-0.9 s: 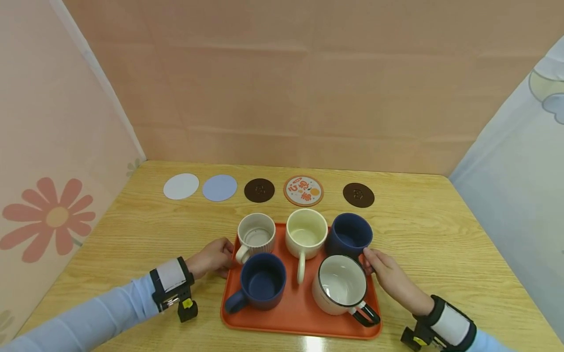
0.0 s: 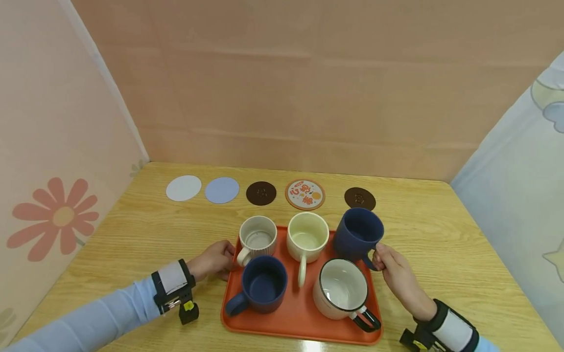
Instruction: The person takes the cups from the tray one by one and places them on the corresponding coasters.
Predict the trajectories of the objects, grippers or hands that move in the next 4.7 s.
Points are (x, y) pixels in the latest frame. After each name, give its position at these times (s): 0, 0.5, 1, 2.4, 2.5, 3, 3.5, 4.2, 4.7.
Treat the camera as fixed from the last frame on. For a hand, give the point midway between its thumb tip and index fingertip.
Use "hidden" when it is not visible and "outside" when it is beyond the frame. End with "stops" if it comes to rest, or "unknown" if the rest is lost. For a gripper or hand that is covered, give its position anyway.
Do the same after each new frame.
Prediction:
dark blue mug: (359, 235) (372, 218) (377, 208) (373, 186) (373, 186) (369, 186) stops
right hand: (387, 257) (401, 240) (405, 227) (396, 196) (395, 195) (389, 192) (386, 194) (382, 201) (389, 202)

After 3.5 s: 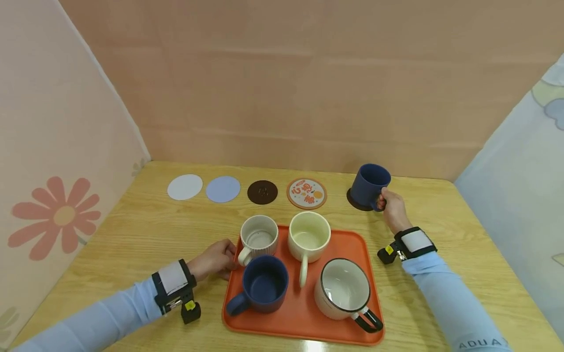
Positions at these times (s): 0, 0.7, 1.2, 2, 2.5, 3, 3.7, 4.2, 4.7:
right hand: (389, 193) (385, 200) (392, 201) (384, 226) (382, 249) (380, 265) (375, 287) (375, 300) (376, 313)

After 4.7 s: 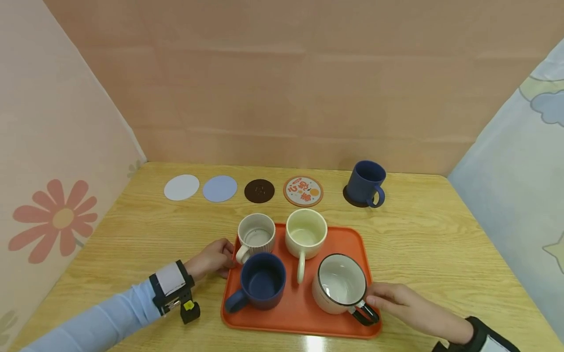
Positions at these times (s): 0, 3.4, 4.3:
white mug with black rim and handle: (339, 285) (358, 216) (351, 197)
right hand: (372, 305) (393, 239) (382, 213)

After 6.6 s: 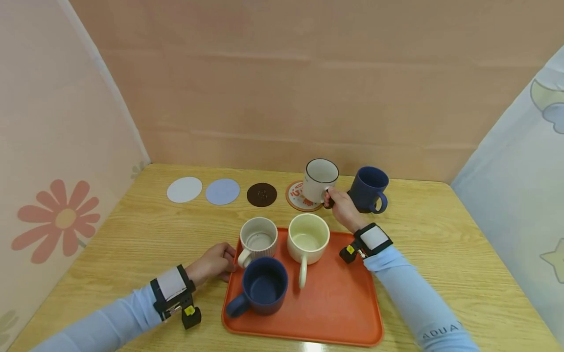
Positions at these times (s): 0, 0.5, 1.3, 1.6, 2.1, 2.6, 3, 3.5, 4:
right hand: (332, 193) (324, 196) (316, 200) (316, 199) (321, 193) (327, 195) (328, 214) (333, 240) (329, 265)

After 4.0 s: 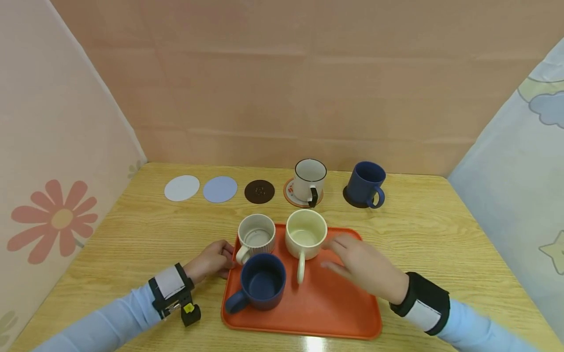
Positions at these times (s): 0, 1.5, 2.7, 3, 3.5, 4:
cream mug with large handle: (306, 235) (306, 235) (306, 233) (307, 231) (302, 224) (297, 201)
right hand: (327, 261) (301, 273) (305, 267) (313, 260) (318, 250) (314, 230)

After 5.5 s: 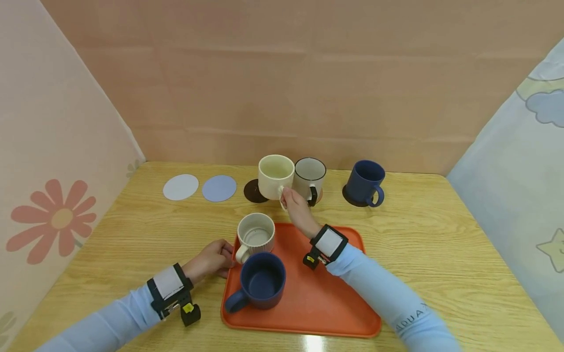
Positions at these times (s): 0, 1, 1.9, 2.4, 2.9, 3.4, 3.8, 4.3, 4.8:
cream mug with large handle: (276, 177) (266, 173) (263, 174) (260, 174) stops
right hand: (287, 195) (273, 188) (268, 187) (264, 187) (257, 195) (258, 197) (265, 195) (280, 215) (301, 222)

